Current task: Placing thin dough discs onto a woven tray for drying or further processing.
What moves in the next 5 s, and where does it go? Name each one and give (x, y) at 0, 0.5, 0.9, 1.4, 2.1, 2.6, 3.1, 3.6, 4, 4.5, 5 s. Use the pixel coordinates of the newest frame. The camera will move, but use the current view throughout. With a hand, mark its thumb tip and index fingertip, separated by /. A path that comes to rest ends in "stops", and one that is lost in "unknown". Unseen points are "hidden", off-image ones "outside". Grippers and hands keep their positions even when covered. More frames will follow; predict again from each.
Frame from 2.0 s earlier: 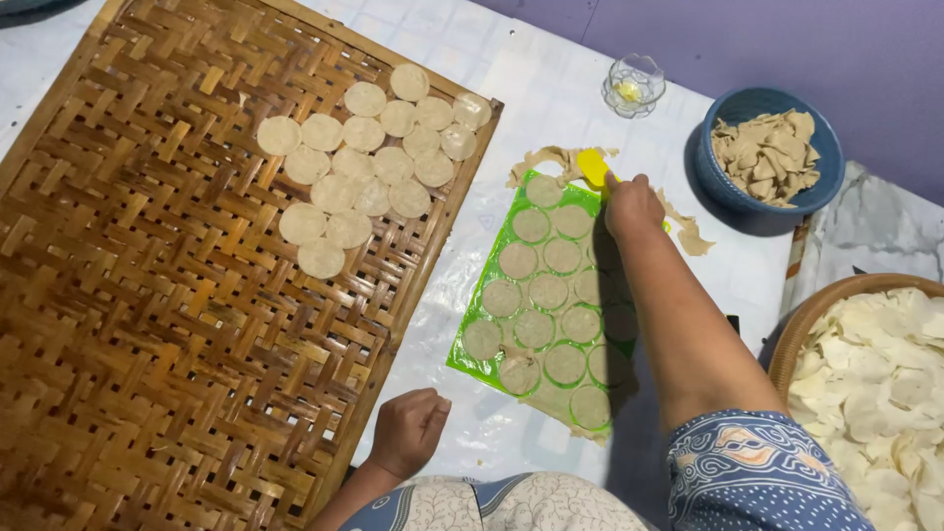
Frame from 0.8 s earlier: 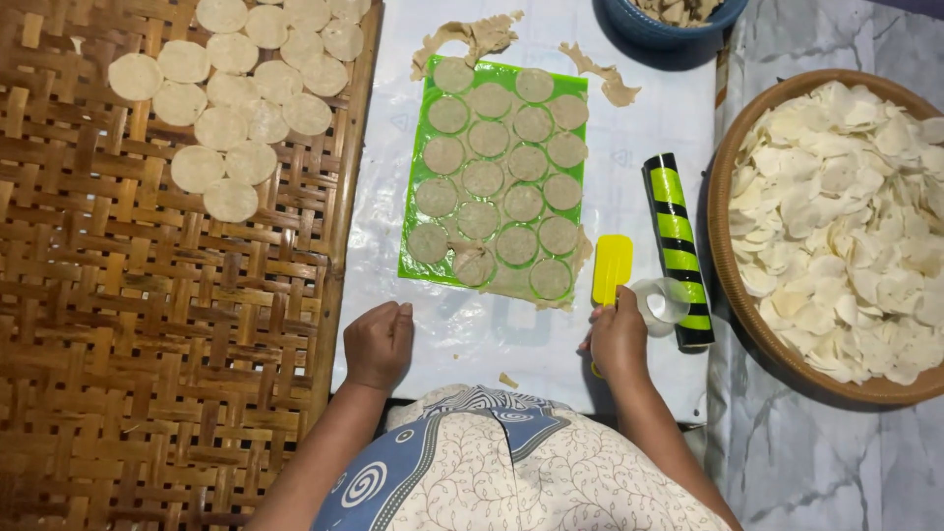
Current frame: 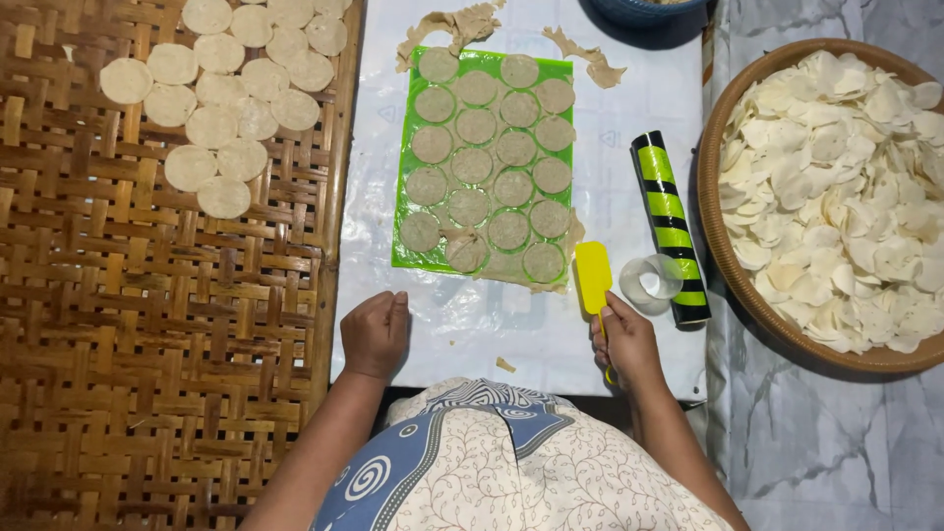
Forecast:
yellow plastic spatula: (596, 292) (598, 250) (610, 249) (605, 247) (593, 274) (606, 307) (588, 308) (551, 312) (536, 306) (537, 276) (511, 320)
dough trimming scraps: (504, 268) (504, 268) (504, 268) (504, 268) (504, 268) (504, 268) (504, 268) (504, 268) (504, 268) (498, 265) (475, 262)
right hand: (608, 309)/(607, 293) (606, 281)/(609, 249) (626, 285)/(625, 254) (640, 281)/(623, 255) (619, 290)/(608, 272) (618, 333)/(620, 311) (598, 333)/(598, 316) (564, 338)/(565, 319) (550, 331)/(550, 312) (551, 299)/(550, 283) (536, 331)/(527, 322)

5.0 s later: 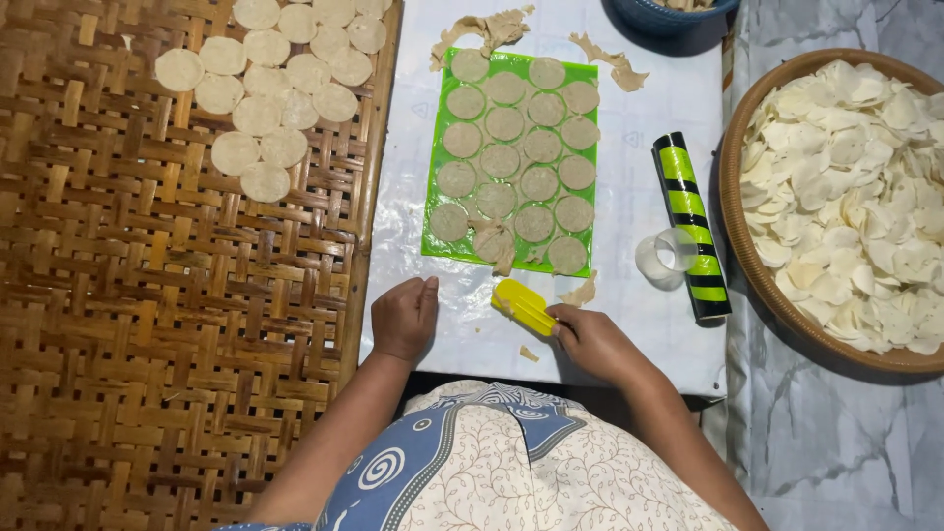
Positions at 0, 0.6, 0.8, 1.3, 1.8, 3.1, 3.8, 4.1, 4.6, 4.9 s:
yellow plastic spatula: (533, 313) (488, 207) (491, 195) (485, 207) (504, 258) (464, 203) (634, 220) (575, 295) (667, 197) (641, 60)
dough trimming scraps: (500, 254) (499, 253) (499, 256) (498, 252) (497, 247) hidden (605, 250) (609, 238) (616, 218) (588, 97)
right hand: (558, 324)/(548, 316) (500, 240)/(505, 223) (492, 228)/(496, 222) (498, 234)/(501, 226) (502, 281)/(517, 259) (485, 220)/(490, 208) (604, 253)/(611, 245) (574, 324)/(593, 297) (616, 222)/(623, 220) (604, 93)/(608, 97)

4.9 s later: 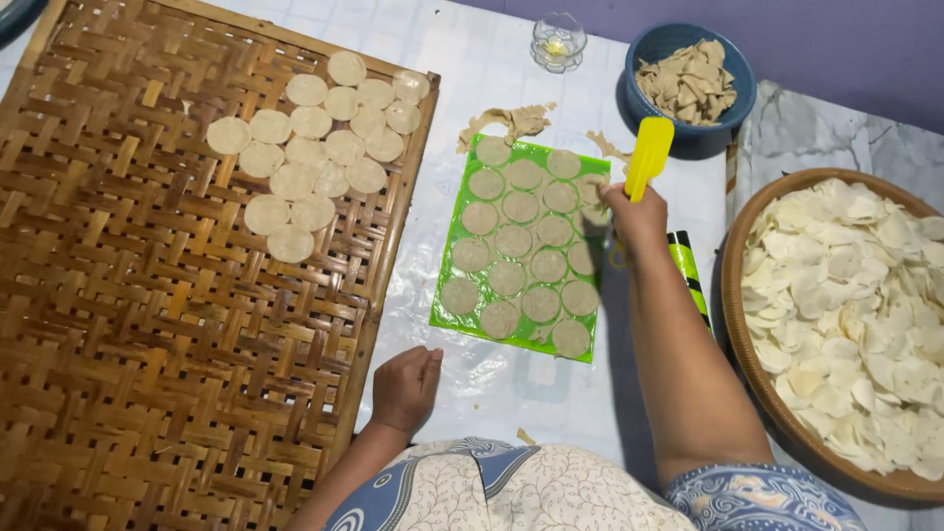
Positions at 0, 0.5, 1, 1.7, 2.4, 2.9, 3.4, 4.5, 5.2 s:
yellow plastic spatula: (646, 165) (662, 152) (617, 346) (601, 326) (559, 363) (518, 363) (508, 356) (505, 362) (630, 332)
thin dough disc: (580, 298) (580, 298) (580, 298) (576, 297) (518, 350) (477, 358) (223, 237) (242, 195) (220, 194)
dough trimming scraps: (596, 193) (598, 167) stops
left hand: (435, 348)/(424, 383) (427, 349)/(419, 383) (427, 352)/(419, 390) (425, 349)/(419, 387) (468, 312)/(517, 336) (465, 347)/(466, 339) (212, 235)/(218, 224) (223, 205)/(233, 177) (281, 238)/(258, 195)
right hand: (611, 191)/(614, 194) (661, 191)/(645, 190) (624, 376)/(624, 348) (604, 353)/(606, 325) (584, 399)/(565, 369) (548, 397)/(526, 364) (537, 388)/(525, 356) (533, 393)/(520, 360) (639, 365)/(643, 340)

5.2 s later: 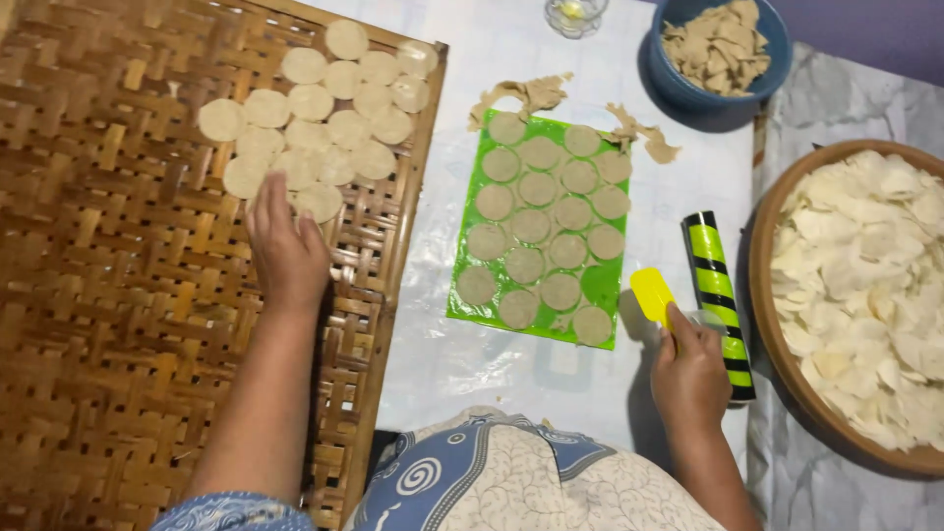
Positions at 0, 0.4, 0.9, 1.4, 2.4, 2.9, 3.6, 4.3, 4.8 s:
yellow plastic spatula: (656, 302) (629, 284) (620, 257) (537, 306) (533, 311) (540, 313) (632, 263) (619, 225) (546, 264)
thin dough disc: (605, 242) (605, 242) (606, 235) (499, 296) (277, 249) (252, 236) (255, 244) stops
thin dough disc: (609, 202) (609, 202) (609, 202) (609, 202) (609, 202) (609, 202) (609, 202) (606, 204) (508, 248)
left hand: (305, 218)/(281, 175) (476, 325)/(490, 318) (463, 326)/(475, 319) (464, 264)/(496, 279) (267, 246)/(274, 239) (241, 234)/(247, 229) (400, 279)/(393, 261) (465, 326)/(470, 308) (439, 270)/(451, 262)
right hand: (667, 334)/(670, 310) (638, 311)/(638, 289) (633, 284)/(633, 266) (560, 330)/(547, 303) (559, 341)/(548, 312) (566, 342)/(556, 314) (642, 287)/(644, 269) (632, 245)/(631, 231) (581, 286)/(579, 261)

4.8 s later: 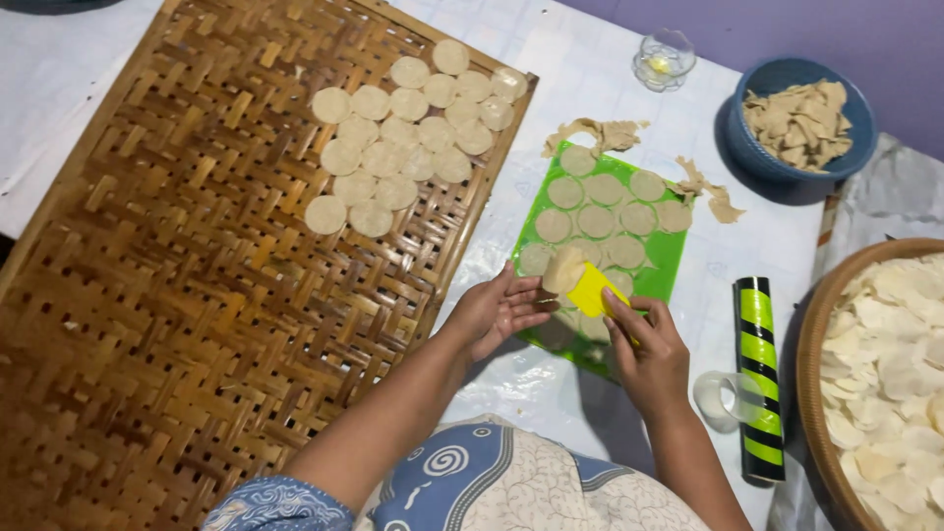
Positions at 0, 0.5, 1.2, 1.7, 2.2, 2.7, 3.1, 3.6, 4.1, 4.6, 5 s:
yellow plastic spatula: (596, 294) (556, 308) (584, 329) (627, 333) (681, 367) (644, 372) (663, 343) (632, 363) (675, 330) (685, 303) (668, 270)
thin dough disc: (563, 270) (514, 281) (341, 193) (330, 187) (336, 179) stops
left hand: (494, 276)/(505, 271) (462, 258)/(467, 253) (332, 185)/(335, 180) (315, 180)/(322, 168) (362, 199)/(358, 174) (509, 327)/(520, 312) (521, 340)/(532, 329) (523, 344)/(537, 337) (520, 341)/(533, 337) stops
right hand: (627, 322)/(630, 297) (586, 340)/(584, 311) (603, 361)/(599, 333) (644, 368)/(643, 342) (690, 399)/(690, 375) (668, 400)/(658, 380) (677, 374)/(671, 351) (656, 395)/(642, 371) (680, 364)/(680, 342) (689, 334)/(694, 313) (673, 298)/(674, 280)

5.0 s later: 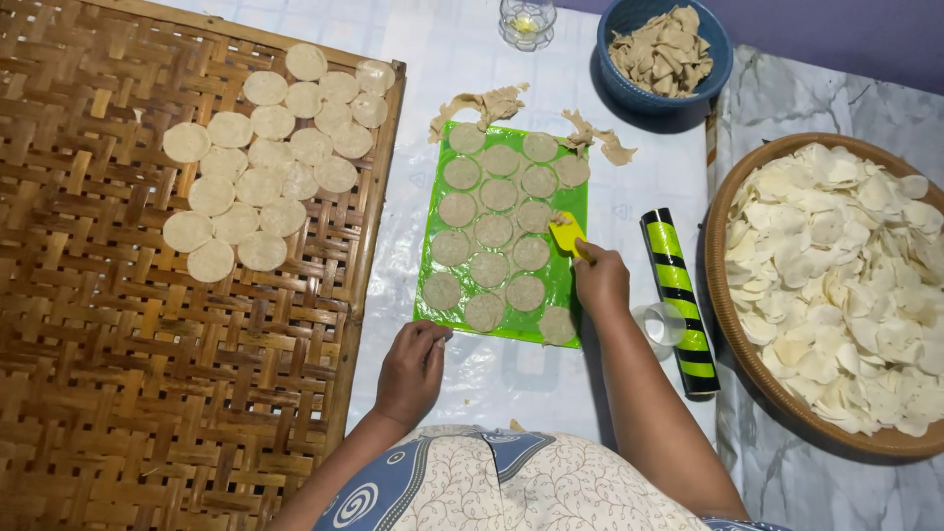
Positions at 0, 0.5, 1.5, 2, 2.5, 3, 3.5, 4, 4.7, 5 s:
yellow plastic spatula: (571, 237) (618, 150) (588, 276) (563, 284) (560, 275) (494, 318) (497, 317) (507, 325) (506, 330) (571, 317)
thin dough disc: (531, 252) (531, 252) (531, 252) (531, 252) (533, 250) (450, 315) (248, 247) (222, 188) (206, 176) (198, 176)
left hand: (439, 343)/(451, 334) (439, 342)/(448, 332) (435, 346)/(447, 338) (432, 350)/(446, 344) (421, 326)/(430, 312) (439, 308)/(443, 299) (246, 247)/(247, 241) (205, 179)/(209, 170) (176, 167)/(169, 153) (168, 164)/(172, 160)
right hand: (581, 263)/(579, 246) (629, 183)/(629, 151) (612, 307)/(604, 276) (591, 307)/(576, 286) (580, 308)/(573, 276) (536, 340)/(509, 314) (535, 340)/(515, 314) (545, 351)/(523, 321) (542, 357)/(524, 327) (605, 358)/(592, 322)

